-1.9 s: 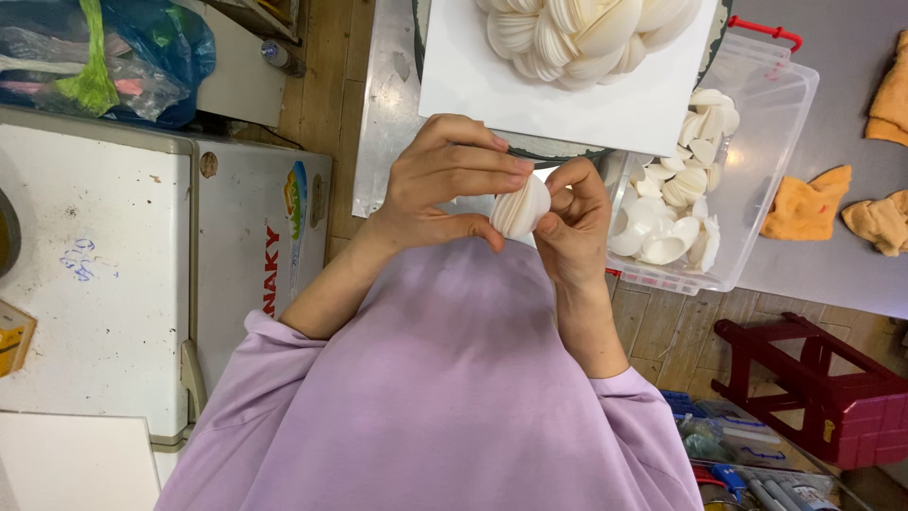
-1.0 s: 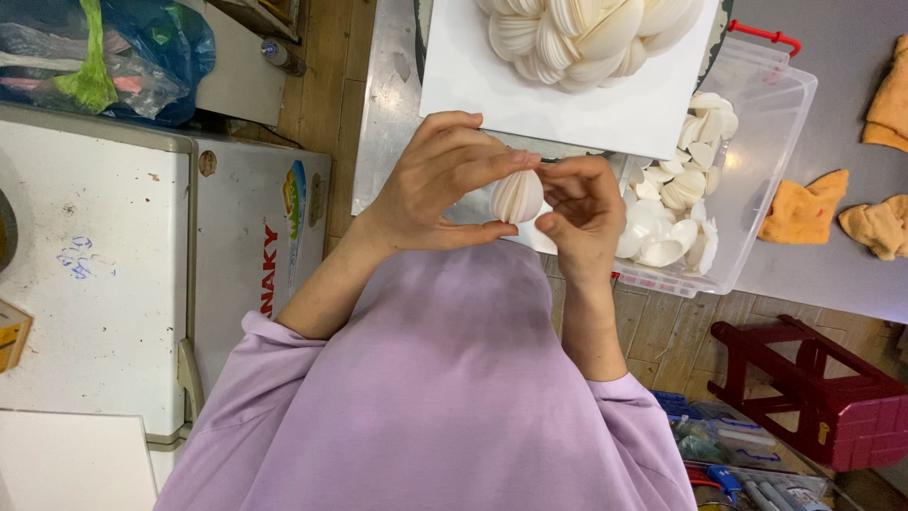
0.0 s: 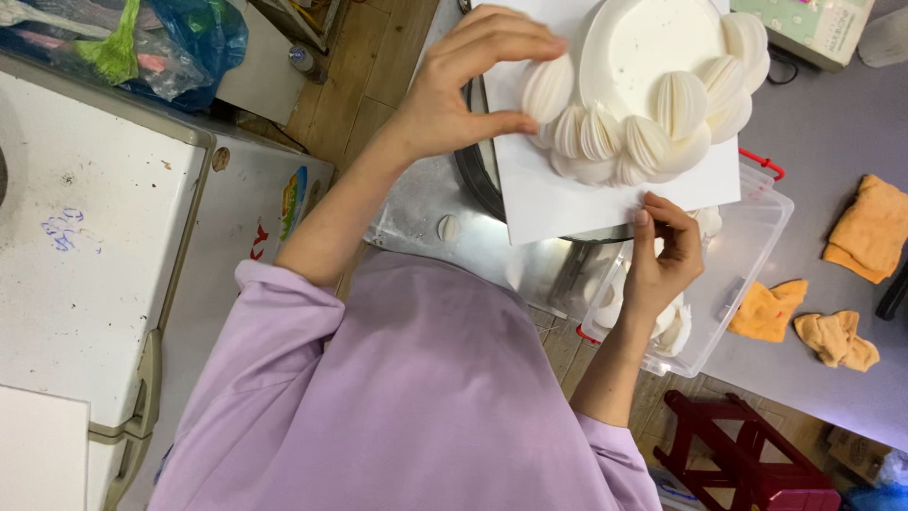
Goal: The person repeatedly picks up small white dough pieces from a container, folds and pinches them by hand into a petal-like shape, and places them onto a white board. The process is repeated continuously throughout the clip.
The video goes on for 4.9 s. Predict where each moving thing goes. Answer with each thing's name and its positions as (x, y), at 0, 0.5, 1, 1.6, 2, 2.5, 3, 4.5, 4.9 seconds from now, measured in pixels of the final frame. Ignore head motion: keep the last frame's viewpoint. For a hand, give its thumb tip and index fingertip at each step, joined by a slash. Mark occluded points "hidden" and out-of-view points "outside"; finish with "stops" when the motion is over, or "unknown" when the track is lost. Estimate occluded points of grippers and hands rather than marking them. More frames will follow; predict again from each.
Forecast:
white layered petal piece: (548, 88) (560, 82) (560, 81) (555, 74) (581, 49) hidden hidden hidden hidden
white decorated cake on square board: (631, 106) (625, 100) (625, 100) (625, 100) (625, 100) (625, 74) (628, 86) (650, 98) (643, 107)
left hand: (538, 133)/(551, 53) (558, 119)/(568, 57) (552, 110)/(565, 53) (552, 110)/(563, 45) (546, 117)/(546, 57) (565, 250)/(584, 233) (556, 243)/(572, 229) (549, 240)/(564, 227) (614, 288)/(647, 253)
right hand: (642, 211)/(650, 209) (644, 206)/(652, 204) (643, 209)/(651, 207) (641, 207)/(649, 205) (647, 218)/(657, 215) (672, 241)/(705, 227) (687, 218)/(701, 198) (670, 232)/(701, 221) (700, 269)/(658, 239)

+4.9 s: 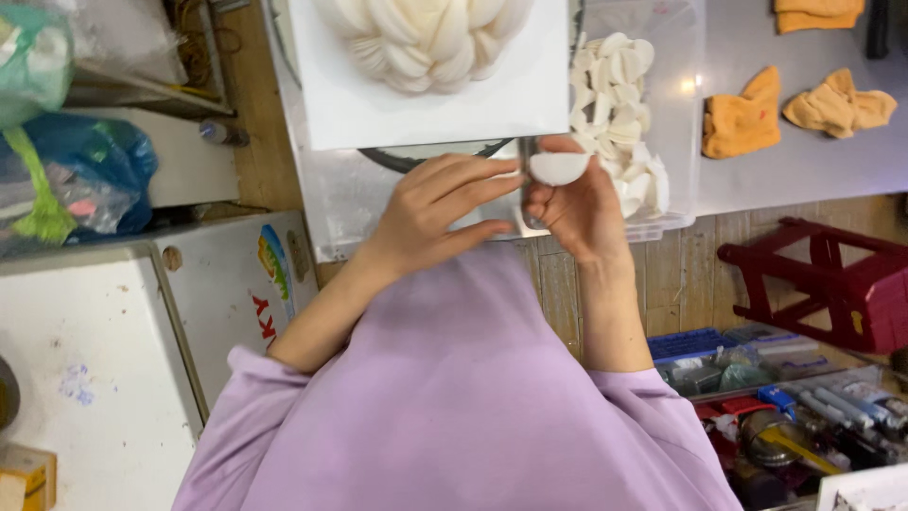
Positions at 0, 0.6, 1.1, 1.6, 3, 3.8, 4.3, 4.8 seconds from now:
white layered petal piece: (559, 168) (469, 189) (465, 189) (449, 199) (442, 191) (439, 197) stops
left hand: (505, 229)/(508, 183) (449, 205)/(452, 172) (440, 190)/(450, 165) (429, 198)/(423, 157) (441, 216)/(423, 179) (453, 239)/(424, 181) (419, 207)/(418, 180) (426, 205)/(415, 161)
right hand: (594, 157)/(547, 148) (473, 213)/(475, 191) (478, 208)/(475, 188) (477, 205)/(470, 196) (468, 206)/(467, 189) (466, 213)/(470, 191) (456, 213)/(461, 188) (459, 216)/(466, 192)

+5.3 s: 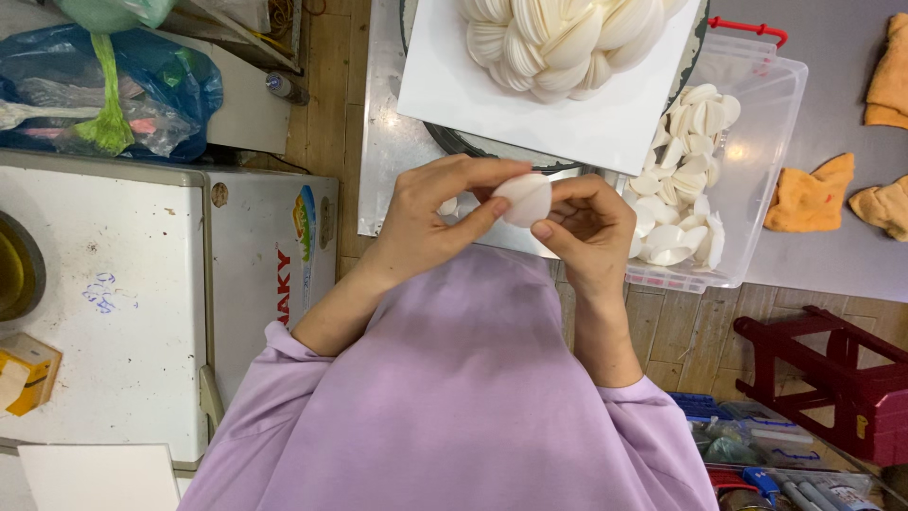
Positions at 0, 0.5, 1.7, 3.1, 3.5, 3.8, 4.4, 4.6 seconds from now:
white layered petal piece: (522, 199) hidden (516, 214) outside (526, 7) stops
white decorated cake on square board: (550, 47) (550, 47) (550, 47) outside (534, 8) stops
left hand: (510, 201)/(523, 165) (527, 221)/(552, 173) (502, 249)/(513, 192) (505, 223)/(504, 178) (536, 248)/(548, 204) (546, 250)/(556, 206) stops
right hand: (537, 222)/(551, 195) (528, 207)/(539, 162) (506, 255)/(542, 186) (541, 18)/outside (537, 58)/outside (534, 65)/outside (555, 62)/(539, 7) (552, 56)/outside

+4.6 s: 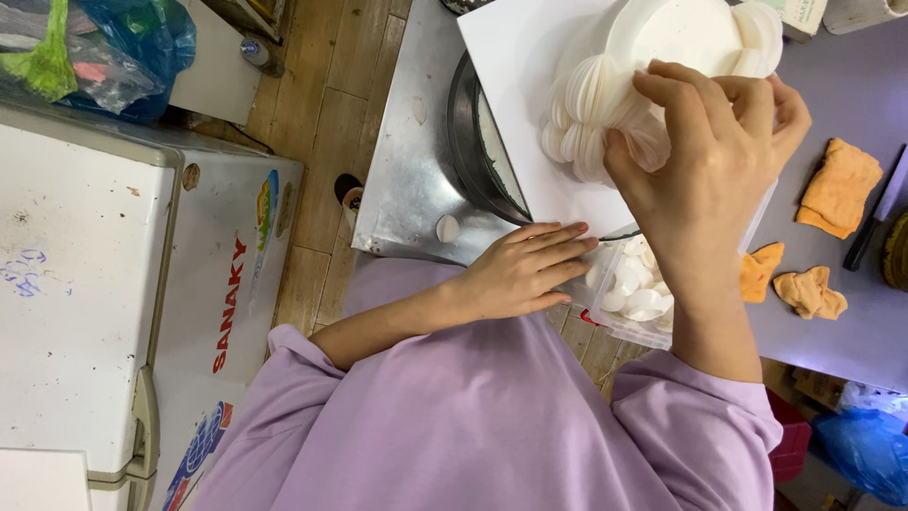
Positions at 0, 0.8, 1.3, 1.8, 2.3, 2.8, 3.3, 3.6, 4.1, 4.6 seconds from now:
white layered petal piece: (634, 111) (609, 79) (599, 68) (607, 52) hidden hidden hidden hidden hidden hidden
white layered petal piece: hidden hidden hidden hidden hidden (695, 257) (608, 286) (592, 288) (587, 266) (565, 267)
white decorated cake on square board: (633, 102) (625, 101) (623, 105) (612, 123) stops
left hand: (565, 303)/(582, 266) (562, 113)/(615, 55) (580, 99)/(640, 23) (519, 115)/(534, 97) (556, 277)/(573, 265) (574, 287)/(596, 276) (593, 297)/(611, 266) (577, 302)/(599, 264) (584, 258)/(591, 253) (570, 260)/(573, 235)
right hand: (639, 149)/(652, 103) (601, 235)/(610, 227) (579, 251)/(590, 234) (645, 261)/(656, 257) (614, 224)/(644, 204) (686, 259)/(699, 238) (589, 292)/(594, 260) (582, 301)/(580, 257) (568, 282)/(581, 240) (587, 270)/(582, 259)

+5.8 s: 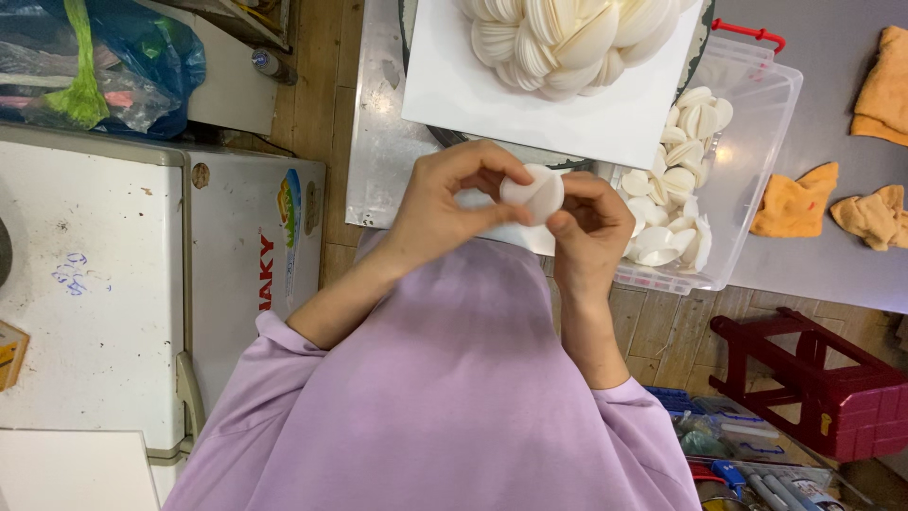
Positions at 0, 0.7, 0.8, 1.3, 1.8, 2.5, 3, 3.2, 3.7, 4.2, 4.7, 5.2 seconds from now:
left hand: (528, 217)/(524, 183) (527, 191)/(518, 177) (525, 189)/(508, 173) (535, 245)/(520, 191) (530, 238)/(522, 193) (536, 233)/(523, 194) (521, 202)/(508, 183) (529, 244)/(517, 187) (519, 207)/(520, 173) (515, 199)/(518, 162) (502, 188)/(511, 154) (534, 219)/(523, 181)
right hand: (554, 218)/(556, 187) (529, 220)/(546, 189) (530, 209)/(538, 191) (552, 228)/(557, 188) (560, 225)/(559, 187) (548, 222)/(561, 187) (546, 212)/(543, 202) (539, 224)/(552, 182) (557, 210)/(559, 180) (555, 207)/(554, 182) (545, 193)/(549, 181) (535, 203)/(548, 187)

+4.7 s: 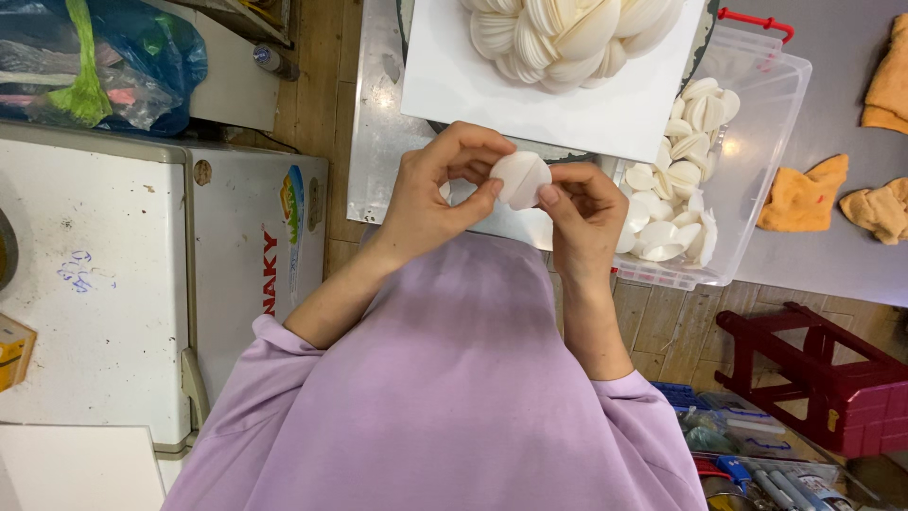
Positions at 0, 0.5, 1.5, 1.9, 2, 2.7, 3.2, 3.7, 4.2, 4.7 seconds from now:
white layered petal piece: (521, 180) (531, 181) (518, 200) (517, 199) (512, 207) (538, 199) (529, 208) (521, 202) (516, 198) (510, 211)
left hand: (498, 182)/(507, 147) (531, 213)/(519, 175) (513, 202)/(502, 159) (506, 203)/(490, 160) (503, 209)/(493, 165) (525, 218)/(543, 173) (524, 253)/(542, 184) (519, 253)/(530, 184) (510, 244)/(526, 182) (501, 248)/(512, 190)
right hand: (543, 187)/(547, 174) (533, 197)/(546, 181) (512, 212)/(537, 181) (512, 212)/(547, 193) (507, 219)/(544, 207) (575, 235)/(576, 169) (527, 222)/(561, 163) (530, 214)/(563, 153) (539, 206)/(560, 149) (502, 255)/(541, 184)

